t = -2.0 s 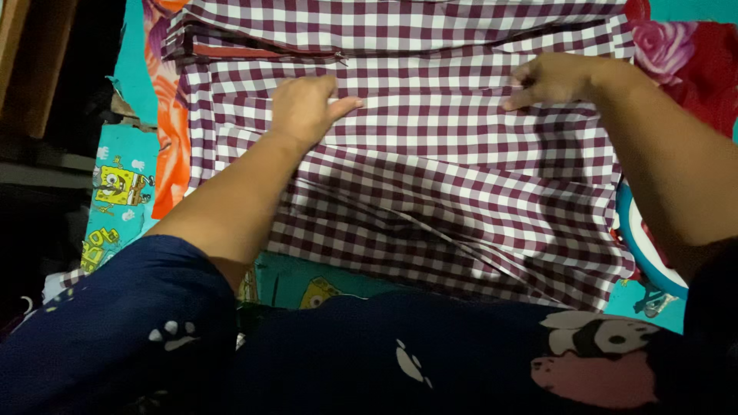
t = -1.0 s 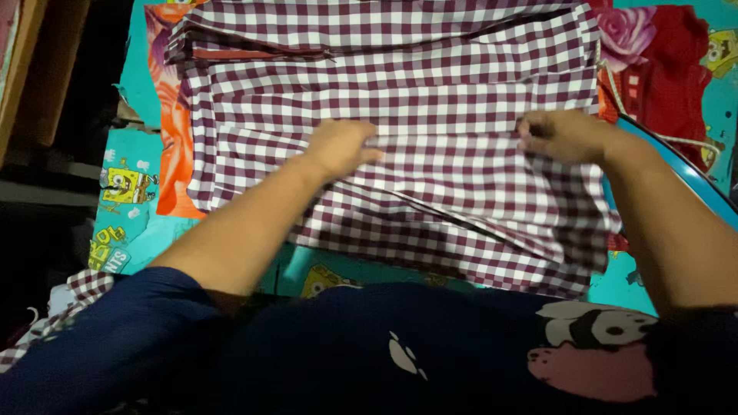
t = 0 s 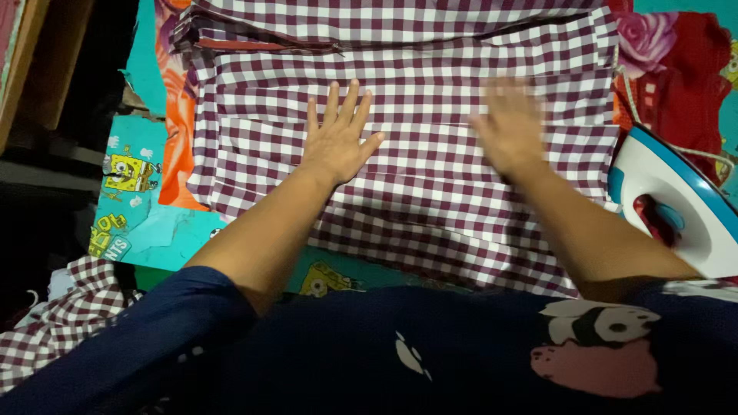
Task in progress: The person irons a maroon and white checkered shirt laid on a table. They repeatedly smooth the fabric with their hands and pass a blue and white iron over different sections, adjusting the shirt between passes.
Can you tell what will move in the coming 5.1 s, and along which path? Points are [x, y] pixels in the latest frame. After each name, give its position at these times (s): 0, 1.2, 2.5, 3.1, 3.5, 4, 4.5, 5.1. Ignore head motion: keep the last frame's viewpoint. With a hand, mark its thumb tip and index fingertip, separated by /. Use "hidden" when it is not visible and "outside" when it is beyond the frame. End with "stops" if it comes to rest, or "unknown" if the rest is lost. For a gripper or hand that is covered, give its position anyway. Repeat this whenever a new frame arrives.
maroon and white checkered garment: [409, 127] [364, 133] stops
blue and white corded iron: [671, 210] [671, 210] [700, 183] [483, 159] [466, 164] [463, 162] [514, 162] [486, 145]
left hand: [381, 132]/[366, 92] [383, 88]/[362, 88] [423, 147]/[409, 129] [339, 129]/[324, 128] [326, 133]/[308, 137] [326, 133]/[307, 140] [327, 135]/[308, 144] [336, 156]/[315, 142]
right hand: [472, 115]/[491, 78] [478, 103]/[486, 78] [683, 172]/[708, 125] [492, 144]/[487, 119] [485, 156]/[476, 129] [487, 155]/[487, 129] [541, 158]/[545, 128] [504, 134]/[504, 104]

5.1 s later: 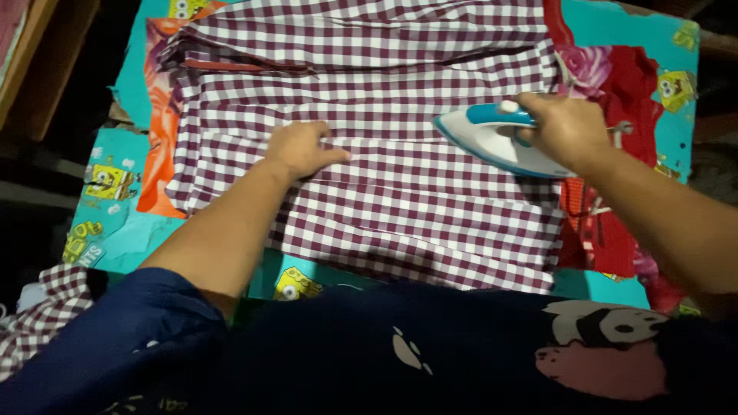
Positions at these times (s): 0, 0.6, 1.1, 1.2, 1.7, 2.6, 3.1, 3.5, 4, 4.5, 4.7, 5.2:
maroon and white checkered garment: [371, 136] [387, 134] [398, 129] [396, 129] [398, 129] [393, 130] stops
blue and white corded iron: [505, 138] [446, 125] [492, 128] [488, 129] [452, 123] [436, 131] [391, 142] [368, 125] [353, 125] [300, 122] [312, 139] [297, 132]
left hand: [348, 154]/[327, 140] [345, 168]/[339, 164] [302, 121]/[273, 94] [287, 115]/[261, 103] [272, 101]/[249, 100] [271, 101]/[243, 104] [268, 100]/[241, 103] [267, 99]/[240, 100] [205, 103]/[181, 110] [195, 110]/[190, 120] stops
right hand: [512, 136]/[512, 107] [464, 121]/[456, 103] [503, 138]/[507, 115] [499, 139]/[505, 114] [458, 133]/[462, 109] [450, 137]/[454, 122] [391, 147]/[392, 127] [371, 133]/[374, 110] [350, 134]/[349, 93] [289, 120]/[288, 89] [302, 142]/[293, 112] [287, 135]/[280, 96]

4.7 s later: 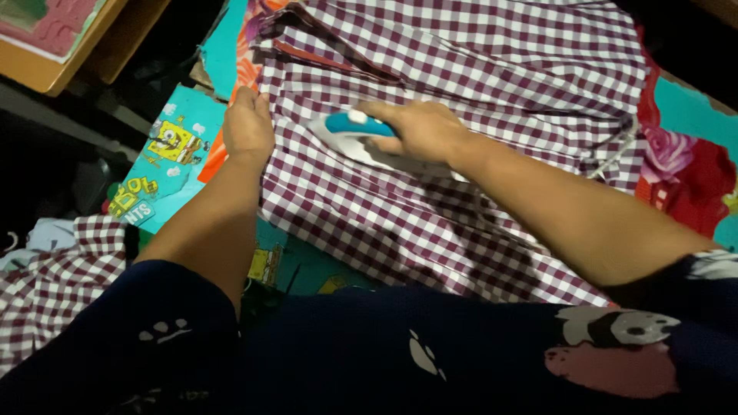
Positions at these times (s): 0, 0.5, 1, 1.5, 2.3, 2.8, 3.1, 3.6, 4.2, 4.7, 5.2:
blue and white corded iron: [375, 138] [362, 129] [374, 137] [374, 137] [374, 137] [374, 137] [363, 134] [338, 113] [529, 149] [556, 145] [535, 141]
left hand: [264, 94]/[257, 105] [265, 94]/[256, 102] [264, 94]/[255, 104] [265, 94]/[257, 104] [266, 98]/[257, 106] [269, 103]/[259, 108] [263, 100]/[254, 107] [260, 97]/[250, 105] [275, 93]/[247, 81] [374, 116]/[353, 84] [372, 114]/[352, 84]
right hand: [366, 139]/[360, 110] [354, 130]/[352, 93] [590, 94]/[652, 65] [720, 67]/[666, 84] [585, 44]/[584, 59] [429, 1]/[429, 2] [358, 130]/[351, 98] [336, 108]/[330, 79] [533, 142]/[539, 114] [562, 140]/[572, 108] [538, 136]/[548, 106]

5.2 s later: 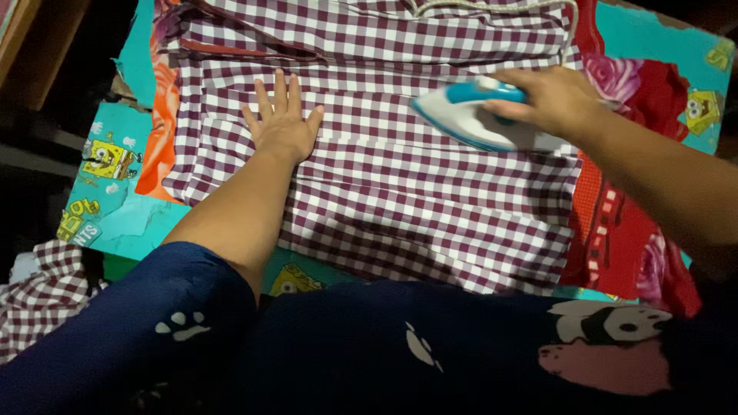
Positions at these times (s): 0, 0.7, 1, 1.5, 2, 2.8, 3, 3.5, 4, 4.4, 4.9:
maroon and white checkered garment: [381, 127] [381, 127] [375, 122] [377, 115] [372, 121] [359, 123] [358, 123] [360, 122] [364, 119] [377, 118] [368, 119]
blue and white corded iron: [487, 115] [519, 118] [562, 126] [469, 109] [447, 124] [340, 121] [343, 120] [530, 125] [509, 123] [497, 137] [556, 127]
left hand: [320, 107]/[295, 77] [314, 108]/[290, 77] [405, 158]/[387, 137] [402, 154]/[398, 147] [367, 178]/[367, 169] [340, 174]/[338, 165] [340, 174]/[338, 164] [375, 153]/[357, 140] [394, 166]/[369, 141] [430, 183]/[430, 176] [424, 164]/[422, 157]
right hand: [487, 110]/[494, 78] [522, 113]/[534, 82] [564, 120]/[581, 88] [465, 104]/[481, 72] [443, 127]/[452, 93] [316, 113]/[329, 83] [320, 114]/[333, 81] [528, 118]/[550, 83] [513, 122]/[524, 91] [505, 144]/[511, 109] [555, 119]/[577, 92]

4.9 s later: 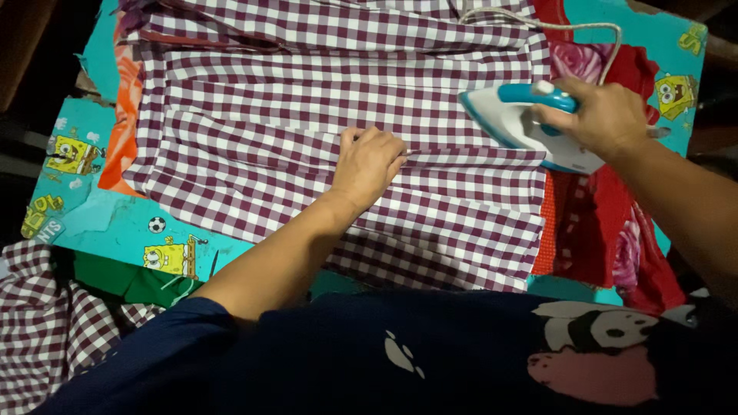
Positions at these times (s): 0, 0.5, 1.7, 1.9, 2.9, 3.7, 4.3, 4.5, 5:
maroon and white checkered garment: [344, 115] [360, 116] [375, 124] [375, 129] [378, 123] [368, 124] [361, 128] [358, 132] [349, 136]
blue and white corded iron: [533, 122] [371, 94] [315, 117] [363, 138] [238, 114] [403, 125] [420, 118] [434, 112] [581, 132]
left hand: [405, 161]/[403, 154] [411, 168]/[405, 158] [200, 94]/[199, 91] [202, 94]/[198, 89] [176, 110]/[175, 124] [161, 108]/[162, 120] [158, 107]/[155, 121] [153, 110]/[148, 124] [307, 114]/[293, 101]
right hand: [531, 115]/[551, 88] [357, 87]/[374, 58] [304, 112]/[317, 83] [351, 148]/[361, 115] [226, 112]/[247, 79] [400, 130]/[418, 92] [419, 121]/[433, 87] [423, 114]/[443, 73] [586, 114]/[611, 104]

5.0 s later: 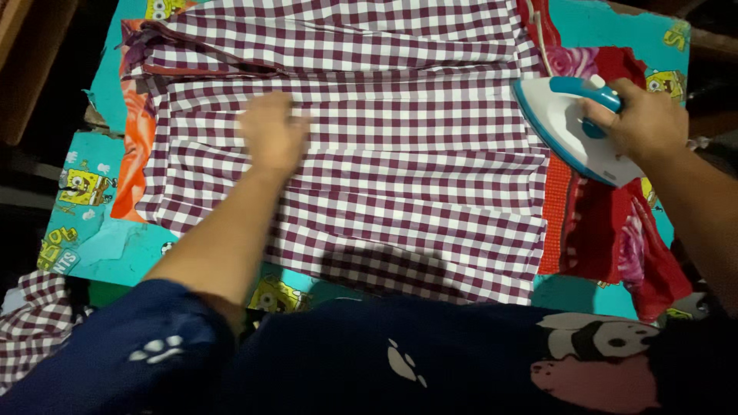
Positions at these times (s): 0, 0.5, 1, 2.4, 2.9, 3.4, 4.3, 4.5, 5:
maroon and white checkered garment: [346, 141] [354, 138] [348, 137] [379, 138] [381, 146] [367, 164] [374, 152] stops
blue and white corded iron: [579, 127] [606, 112] [600, 116] [612, 115] stops
left hand: [303, 121]/[289, 109] [370, 130]/[364, 108] [369, 140]/[366, 135] [230, 152]/[215, 167] [224, 158]/[209, 153] [177, 135]/[164, 135] [188, 103]/[179, 127] [191, 104]/[189, 114] [228, 110]/[155, 54]
right hand: [583, 108]/[609, 97] [606, 92]/[647, 73] [555, 143]/[551, 97] [511, 179]/[560, 187] [531, 214]/[538, 219] [555, 182]/[569, 196] [556, 107]/[563, 116] [563, 106]/[572, 109] [510, 138]/[505, 104]

